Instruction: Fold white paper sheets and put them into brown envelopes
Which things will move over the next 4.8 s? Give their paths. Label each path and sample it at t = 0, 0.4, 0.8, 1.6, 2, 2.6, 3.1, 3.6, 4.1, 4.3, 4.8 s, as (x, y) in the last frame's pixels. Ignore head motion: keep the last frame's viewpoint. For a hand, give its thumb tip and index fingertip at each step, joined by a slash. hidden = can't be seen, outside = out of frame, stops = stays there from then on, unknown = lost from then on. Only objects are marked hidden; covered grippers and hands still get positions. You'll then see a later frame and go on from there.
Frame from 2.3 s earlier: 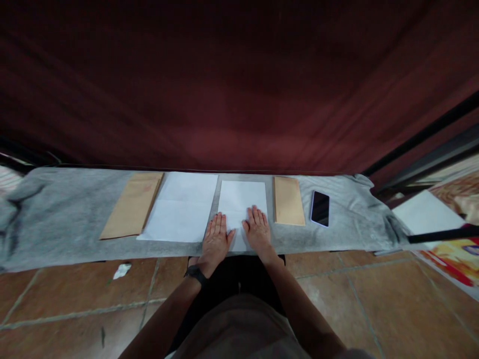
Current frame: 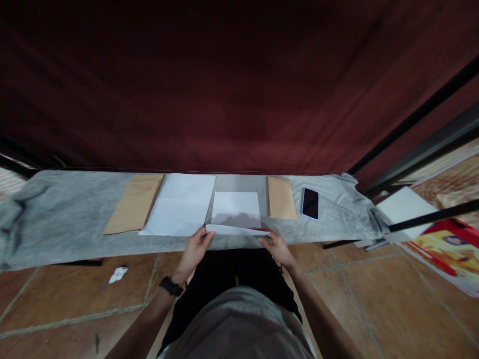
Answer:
white paper sheet: (237, 217) (242, 195) (240, 203) (238, 210) (239, 207) (238, 210) (237, 212) (240, 220) (238, 218) stops
left hand: (214, 233)/(213, 236) (217, 215)/(215, 210) (216, 214)/(214, 217) (228, 224)/(227, 216) (240, 238)/(238, 221) (225, 245)/(230, 230) (224, 246)/(232, 234) (216, 246)/(219, 241) (212, 233)/(212, 237) (213, 226)/(213, 230) (215, 216)/(213, 218)
right hand: (259, 239)/(256, 235) (275, 198)/(271, 197) (271, 183)/(269, 178) (243, 231)/(241, 219) (246, 232)/(245, 219) (261, 241)/(260, 225) (263, 243)/(258, 232) (266, 238)/(263, 240) (264, 235)/(260, 235) (262, 229)/(261, 232) (261, 220)/(263, 222)

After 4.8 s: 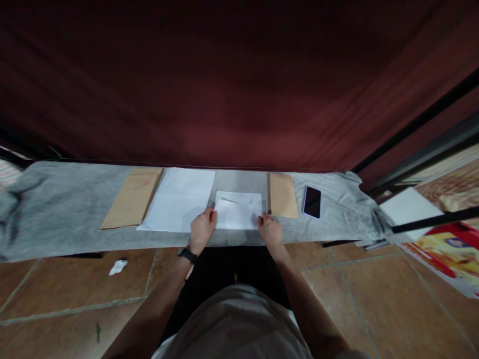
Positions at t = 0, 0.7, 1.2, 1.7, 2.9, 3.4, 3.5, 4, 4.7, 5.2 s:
left hand: (214, 213)/(213, 214) (217, 203)/(214, 203) (218, 202)/(215, 202) (242, 215)/(242, 205) (238, 206)/(237, 196) (232, 204)/(227, 193) (230, 204)/(224, 193) (232, 213)/(231, 201) stops
right hand: (261, 218)/(263, 220) (259, 213)/(263, 205) (243, 216)/(245, 204) (244, 217)/(245, 205) (242, 205)/(243, 195) (242, 204)/(244, 195) (242, 205)/(244, 195) (242, 205)/(244, 195) (237, 207)/(238, 197) (245, 210)/(252, 198)

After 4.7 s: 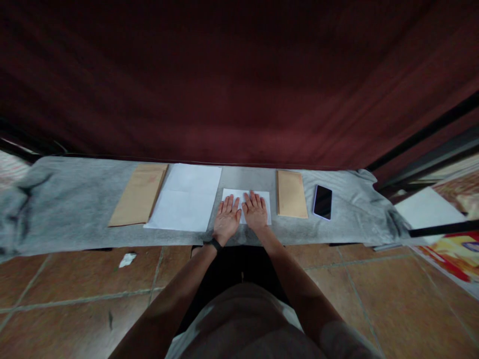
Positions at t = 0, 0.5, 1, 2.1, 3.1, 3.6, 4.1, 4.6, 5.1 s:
left hand: (239, 212)/(238, 200) (242, 212)/(236, 199) (243, 213)/(236, 199) (252, 230)/(251, 216) (252, 216)/(249, 202) (249, 216)/(246, 202) (247, 216)/(247, 202) (245, 214)/(246, 201) (244, 203)/(243, 192)
right hand: (244, 205)/(245, 195) (253, 208)/(260, 197) (250, 221)/(252, 208) (258, 228)/(265, 213) (258, 227)/(264, 213) (259, 223)/(263, 211) (248, 210)/(248, 200) stops

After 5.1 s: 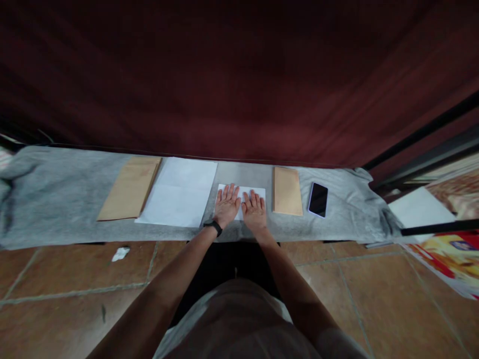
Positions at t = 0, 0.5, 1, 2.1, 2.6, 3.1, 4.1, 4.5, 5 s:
left hand: (238, 199)/(238, 188) (236, 199)/(233, 187) (236, 199)/(233, 187) (235, 207)/(235, 194) (230, 212)/(225, 199) (239, 222)/(239, 207) (232, 224)/(227, 208) (238, 228)/(237, 212) (232, 225)/(228, 210)
right hand: (244, 205)/(245, 194) (241, 200)/(244, 192) (245, 200)/(251, 189) (248, 203)/(257, 192) (248, 203)/(257, 192) (248, 203)/(257, 192) (254, 218)/(256, 206) (247, 221)/(248, 208) (251, 221)/(255, 207)

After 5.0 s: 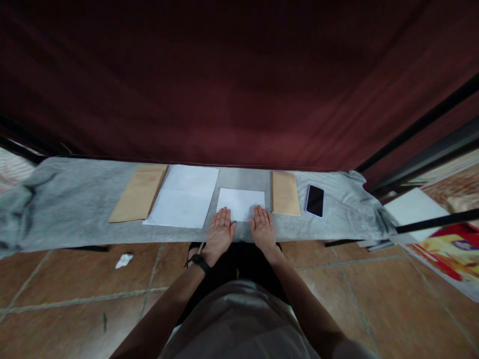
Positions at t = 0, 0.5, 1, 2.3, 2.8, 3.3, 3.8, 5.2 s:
left hand: (234, 225)/(229, 211) (233, 226)/(230, 211) (247, 210)/(247, 198) (235, 205)/(230, 193) unknown
right hand: (251, 220)/(255, 208) (252, 224)/(255, 210) (251, 223)/(255, 210) (244, 202)/(247, 192) (251, 203)/(260, 195) (248, 221)/(253, 208) (248, 221)/(253, 209) (250, 229)/(241, 219)

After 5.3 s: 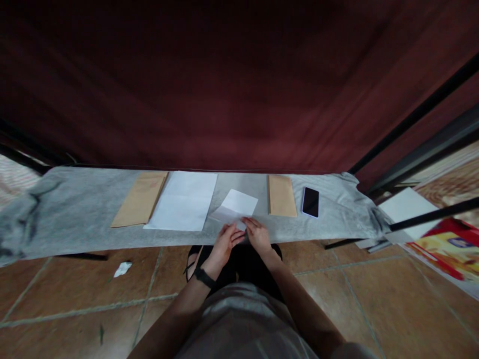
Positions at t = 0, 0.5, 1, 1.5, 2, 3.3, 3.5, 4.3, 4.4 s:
white paper sheet: (235, 209) (244, 198) (240, 210) stops
left hand: (236, 225)/(234, 226) (231, 219)/(228, 216) (220, 222)/(216, 212) (222, 226)/(220, 221) (246, 223)/(246, 212) (239, 225)/(243, 214) (236, 230)/(241, 219) (232, 227)/(233, 214) (232, 226)/(230, 213)
right hand: (249, 227)/(240, 220) (259, 212)/(261, 213) (252, 227)/(247, 230) (243, 233)/(240, 222) (241, 235)/(240, 227) (243, 231)/(245, 218) (246, 229)/(252, 216) (241, 218)/(243, 207) (243, 218)/(246, 206)

